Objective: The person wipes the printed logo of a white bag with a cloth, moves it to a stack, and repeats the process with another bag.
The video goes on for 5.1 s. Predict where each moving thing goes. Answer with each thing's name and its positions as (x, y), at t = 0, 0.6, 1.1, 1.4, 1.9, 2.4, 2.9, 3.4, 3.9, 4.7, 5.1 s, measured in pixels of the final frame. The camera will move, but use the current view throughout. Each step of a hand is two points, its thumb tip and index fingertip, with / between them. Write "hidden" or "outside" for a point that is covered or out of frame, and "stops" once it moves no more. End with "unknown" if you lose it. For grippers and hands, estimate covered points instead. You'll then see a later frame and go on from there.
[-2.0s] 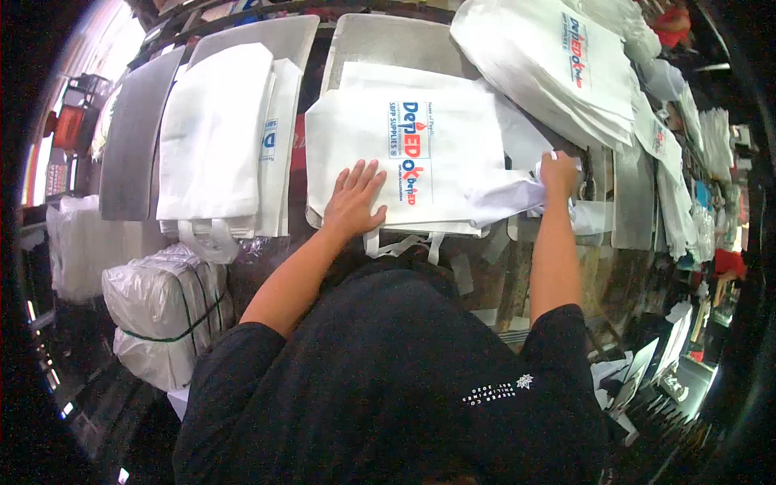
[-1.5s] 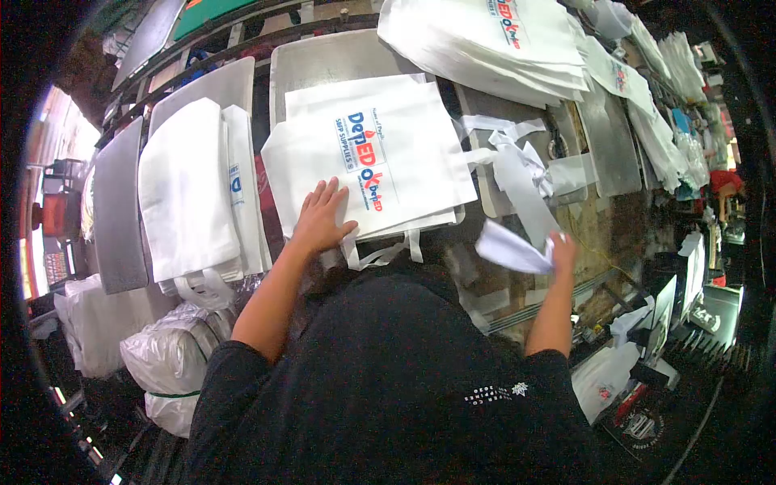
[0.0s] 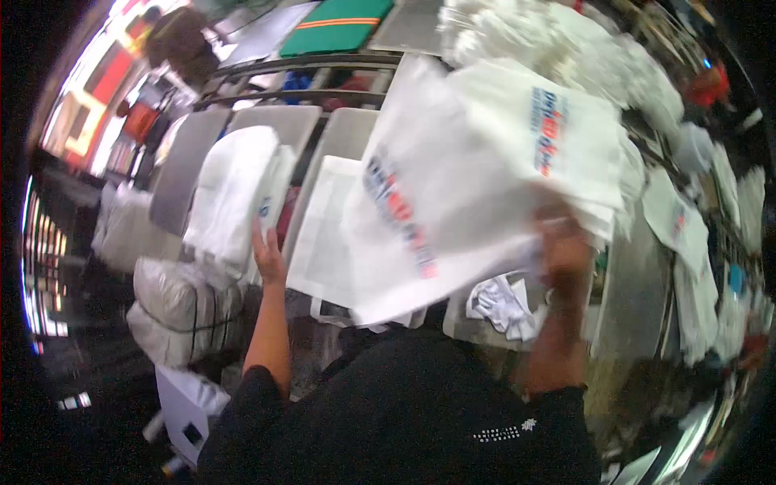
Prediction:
white printed tote bag: (430, 200) (540, 149) (533, 149) (505, 165) stops
white printed tote bag: (230, 194) (229, 189) (227, 189) (222, 193) (284, 195) (351, 239) (364, 247) stops
crumpled white cloth: (524, 257) (599, 232) (598, 244) (568, 256) (465, 322) (457, 359) (403, 309) (392, 312) (394, 313) (353, 298) (355, 297)
left hand: (272, 226)/(258, 213) (248, 245)/(222, 233) (245, 243)/(234, 231) (223, 226)/(222, 226) (318, 251)/(329, 253) (324, 274)/(323, 238) (334, 273)/(340, 242) unknown
right hand: (538, 228)/(539, 197) (638, 206)/(630, 201) (625, 234)/(619, 232) (600, 263)/(601, 258) (523, 324)/(531, 317) (489, 351)/(499, 340) (356, 274)/(359, 268) (346, 279)/(348, 272) (356, 276)/(360, 268) (345, 296)/(352, 284) (349, 288)/(355, 286)

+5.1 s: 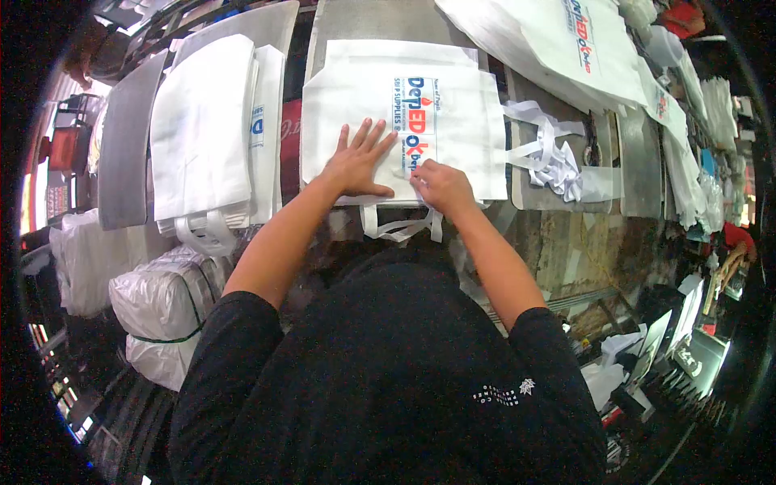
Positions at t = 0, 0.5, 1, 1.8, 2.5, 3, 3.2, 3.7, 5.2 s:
crumpled white cloth: (422, 188) (435, 192) (441, 189) (444, 186) (410, 155) (416, 159) (422, 169) (404, 165) (450, 199)
right hand: (414, 178)/(417, 175) (421, 168)/(424, 167) (435, 157)/(437, 157) (436, 150)/(436, 148) (407, 136)/(402, 129) (408, 130)/(403, 129) (410, 134)/(409, 132) (397, 132)/(393, 128) (446, 144)/(449, 144)

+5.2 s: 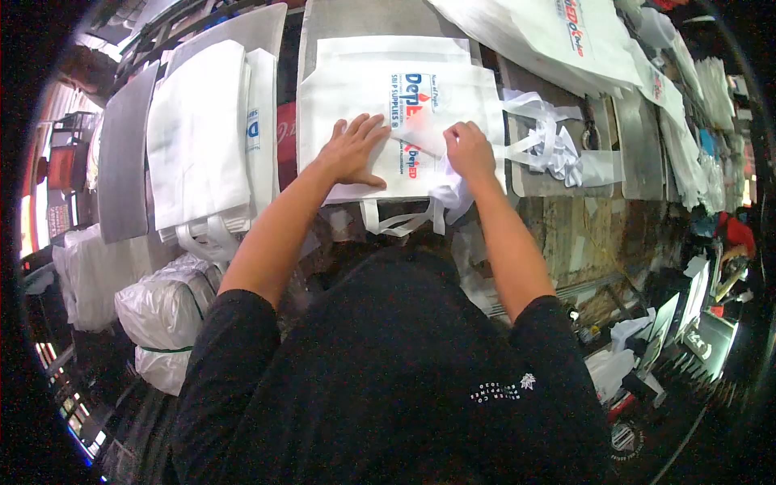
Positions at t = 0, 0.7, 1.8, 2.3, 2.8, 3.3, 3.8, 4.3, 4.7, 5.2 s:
crumpled white cloth: (450, 190) (457, 177) (428, 128) (426, 121) (427, 116) (425, 111) (430, 115) (433, 119) (439, 124) (438, 123)
left hand: (381, 180)/(386, 123) (382, 171)/(386, 119) (385, 99)/(374, 67) (384, 98)/(374, 64) (383, 100)/(374, 65) (383, 98)/(375, 64) (384, 101)/(374, 64) (385, 103)/(375, 64) stops
right hand: (442, 135)/(446, 135) (443, 122)/(448, 124) (400, 76)/(397, 65) (395, 77)/(389, 69) (394, 75)/(391, 72) (391, 71)/(389, 69) (399, 74)/(395, 75) (406, 75)/(404, 77) (411, 78)/(410, 80) (408, 79)/(399, 69)

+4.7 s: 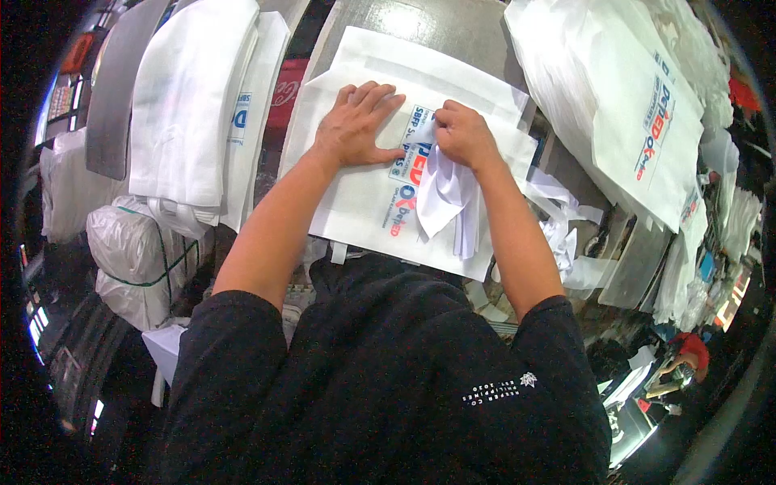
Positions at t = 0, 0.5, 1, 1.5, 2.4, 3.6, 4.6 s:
crumpled white cloth: (445, 194) (445, 194) (444, 193) (447, 206) (451, 214) (452, 211) (449, 205)
left hand: (395, 149)/(403, 93) (396, 150)/(403, 93) (395, 148)/(404, 94) (382, 129)/(400, 94) (383, 128)/(400, 94) (395, 140)/(403, 94) (397, 148)/(407, 98)
right hand: (439, 125)/(437, 124) (435, 126)/(431, 106) (431, 129)/(430, 115) (445, 146)/(441, 140) (450, 157)/(444, 156) (459, 156)/(451, 152) (465, 154)/(454, 151)

